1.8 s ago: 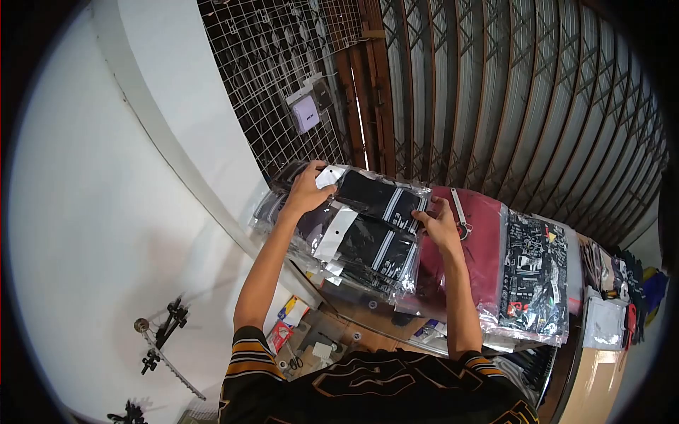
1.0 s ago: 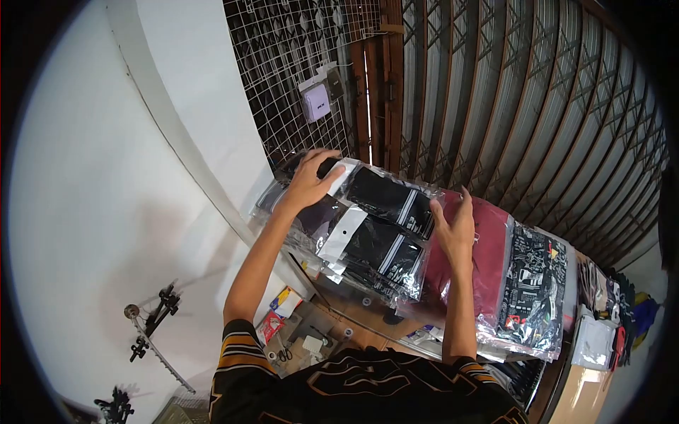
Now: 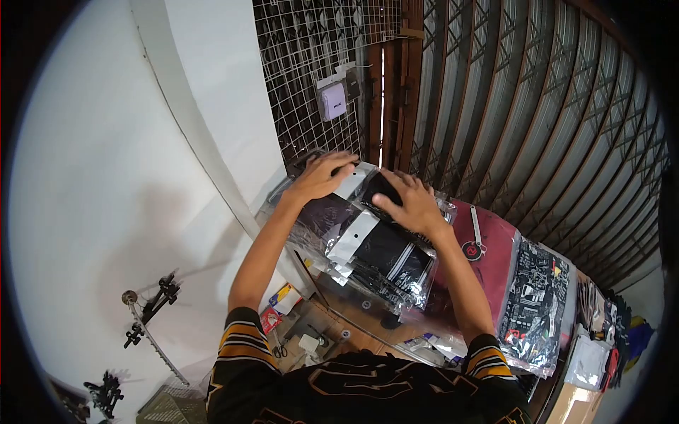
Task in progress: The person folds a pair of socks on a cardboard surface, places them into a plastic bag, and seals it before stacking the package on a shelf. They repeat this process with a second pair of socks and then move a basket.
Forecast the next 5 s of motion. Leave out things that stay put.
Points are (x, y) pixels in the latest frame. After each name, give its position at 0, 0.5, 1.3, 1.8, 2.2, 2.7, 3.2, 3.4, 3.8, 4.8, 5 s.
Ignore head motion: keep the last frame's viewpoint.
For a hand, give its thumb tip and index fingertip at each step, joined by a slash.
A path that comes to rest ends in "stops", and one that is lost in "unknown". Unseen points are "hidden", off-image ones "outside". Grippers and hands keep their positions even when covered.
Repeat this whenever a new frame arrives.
left hand: (350, 167)/(353, 159) (297, 218)/(288, 199) (310, 234)/(295, 209) (295, 285)/(290, 271) (341, 376)/(338, 360) (344, 421)/(345, 409) outside/(437, 422) outside outside (609, 395)/(615, 391) (612, 383)/(617, 378)
right hand: (374, 201)/(387, 170) (338, 153)/(344, 161) (381, 193)/(388, 168) (424, 231)/(431, 207) (374, 373)/(374, 370) outside outside outside outside unknown

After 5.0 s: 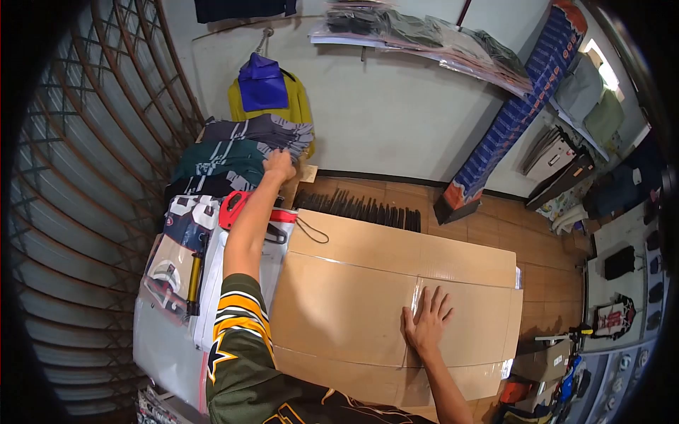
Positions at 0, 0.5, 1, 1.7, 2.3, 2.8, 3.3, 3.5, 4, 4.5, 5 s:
green and grey pair of socks: (225, 159) (216, 158) (292, 121) (465, 339) (423, 354) (418, 352) (422, 355) (423, 356) (425, 355) (423, 353) (430, 358)
left hand: (291, 170)/(286, 155) (260, 135)/(258, 129) (254, 44)/(258, 46) (553, 420)/(573, 360) (324, 329)/(301, 316) (337, 336)/(315, 327) (336, 336)/(318, 329) (338, 337)/(321, 333) (333, 333)/(320, 334) (337, 334)/(322, 335) (340, 340)/(315, 333)
right hand: (406, 310)/(429, 290) (406, 310)/(430, 290) (406, 317)/(430, 295) (448, 359)/(450, 350) (485, 344)/(505, 325) (476, 349)/(498, 333) (489, 338)/(499, 329) (491, 337)/(501, 329) (491, 336)/(500, 327) (491, 331)/(496, 326) (500, 335)/(510, 325)

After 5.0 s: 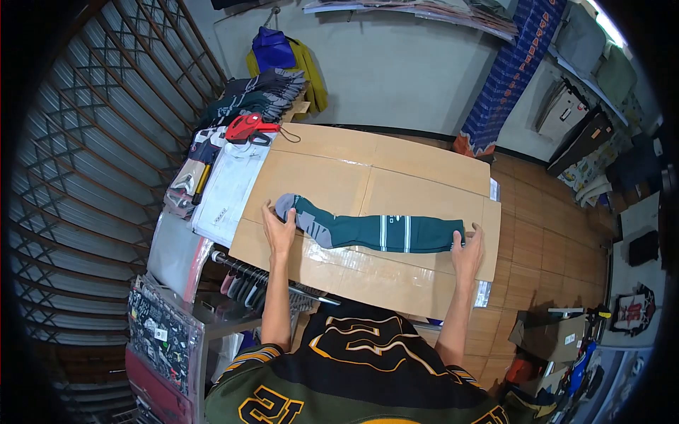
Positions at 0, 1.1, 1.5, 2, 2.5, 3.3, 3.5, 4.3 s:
green and grey pair of socks: (368, 232) (372, 233) (370, 235) (369, 233) (371, 232) (357, 231) stops
left hand: (292, 209)/(273, 201) (335, 227)/(315, 205) (345, 242)/(327, 211) (400, 249)/(405, 232) (405, 252)/(410, 225) (402, 251)/(408, 220) (395, 238)/(397, 219) (367, 242)/(353, 214)
right hand: (460, 232)/(474, 225) (458, 236)/(471, 228) (420, 251)/(443, 226) (447, 245)/(465, 240) (449, 239)/(461, 239) (413, 227)/(426, 222) (403, 227)/(418, 221) (395, 243)/(406, 221)

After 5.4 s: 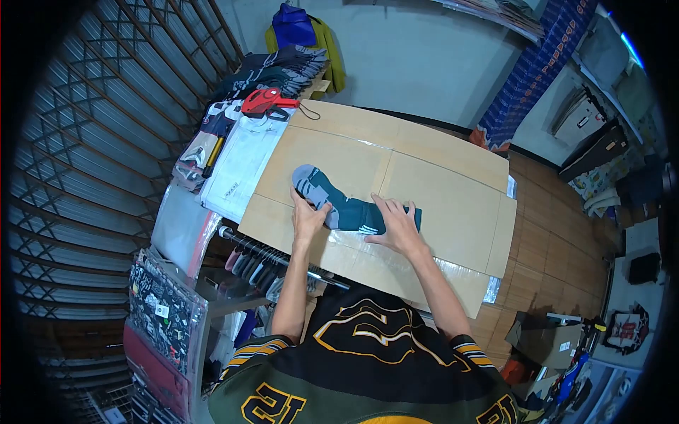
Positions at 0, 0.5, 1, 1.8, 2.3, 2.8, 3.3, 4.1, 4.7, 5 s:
green and grey pair of socks: (355, 214) (353, 213) (354, 213) (387, 222) (382, 222) stops
left hand: (329, 206)/(290, 187) (327, 206)/(290, 188) (335, 204)/(319, 186) (377, 247)/(390, 195) (394, 256)/(390, 217) (398, 255)/(391, 223) (305, 319)/(302, 308) (233, 327)/(227, 330) (225, 330)/(220, 329) (227, 325)/(225, 326)
right hand: (368, 241)/(375, 197) (351, 233)/(358, 202) (339, 231)/(349, 198) (399, 246)/(418, 211) (400, 246)/(407, 214) (401, 246)/(409, 213) (366, 278)/(377, 256) (301, 377)/(295, 365) (312, 373)/(309, 361) (309, 374)/(305, 362)

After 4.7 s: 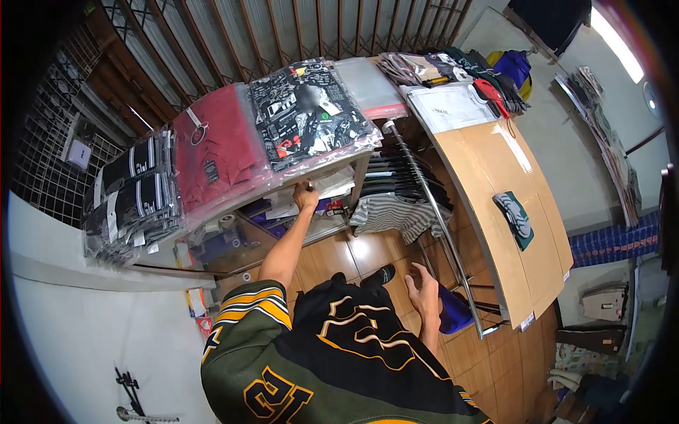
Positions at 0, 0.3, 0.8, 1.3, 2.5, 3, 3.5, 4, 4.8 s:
clear plastic bag with white header: hidden hidden hidden hidden (362, 204) (415, 221) (428, 226) (455, 225) (541, 173)
left hand: (311, 186)/(306, 182) (313, 185)/(309, 184) (323, 186)/(310, 178) (316, 183)/(306, 182) (329, 199)/(325, 194) (323, 184)/(314, 181) (380, 193)/(380, 194) (410, 182)/(410, 188) (522, 191)/(523, 188)
right hand: (408, 276)/(414, 264) (404, 276)/(410, 262) (401, 278)/(408, 265) (388, 271)/(394, 257) (379, 219)/(379, 213) (451, 254)/(451, 243) (468, 257)/(468, 248) (502, 250)/(491, 248) (511, 227)/(526, 215)

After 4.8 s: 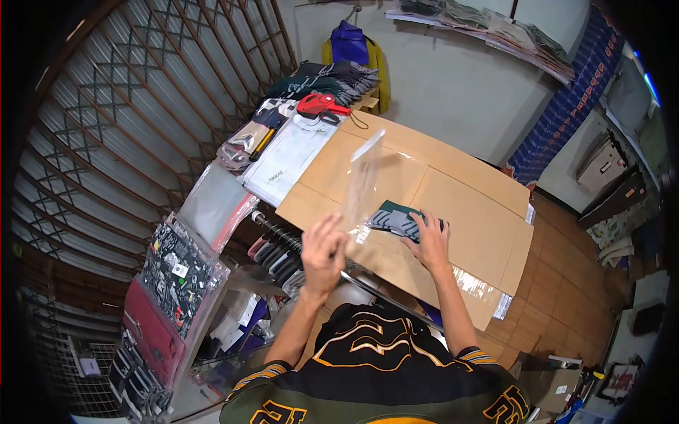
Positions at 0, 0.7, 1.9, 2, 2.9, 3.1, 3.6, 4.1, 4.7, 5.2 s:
green and grey pair of socks: (403, 222) (460, 234) (416, 250) (414, 252) (405, 250) (410, 246) (416, 243) (403, 231) (398, 227) (388, 218)
clear plastic bag with white header: (361, 189) (379, 192) (375, 178) (375, 178) (381, 182) (377, 179) (372, 175) (365, 175) stops
left hand: (345, 236)/(343, 233) (402, 243)/(401, 222) (388, 220)/(385, 218) (387, 219)/(385, 218) (388, 225)/(386, 219) (386, 222)/(386, 216) (384, 218)/(384, 214) (382, 218)/(380, 210) (376, 231)/(357, 204) (376, 232)/(359, 204)
right hand: (403, 242)/(413, 215) (453, 252)/(477, 235) (415, 266)/(414, 236) (414, 267)/(414, 238) (404, 263)/(409, 236) (407, 258)/(413, 232) (406, 251)/(419, 226) (389, 236)/(406, 211) (395, 256)/(404, 232) (388, 248)/(395, 222)

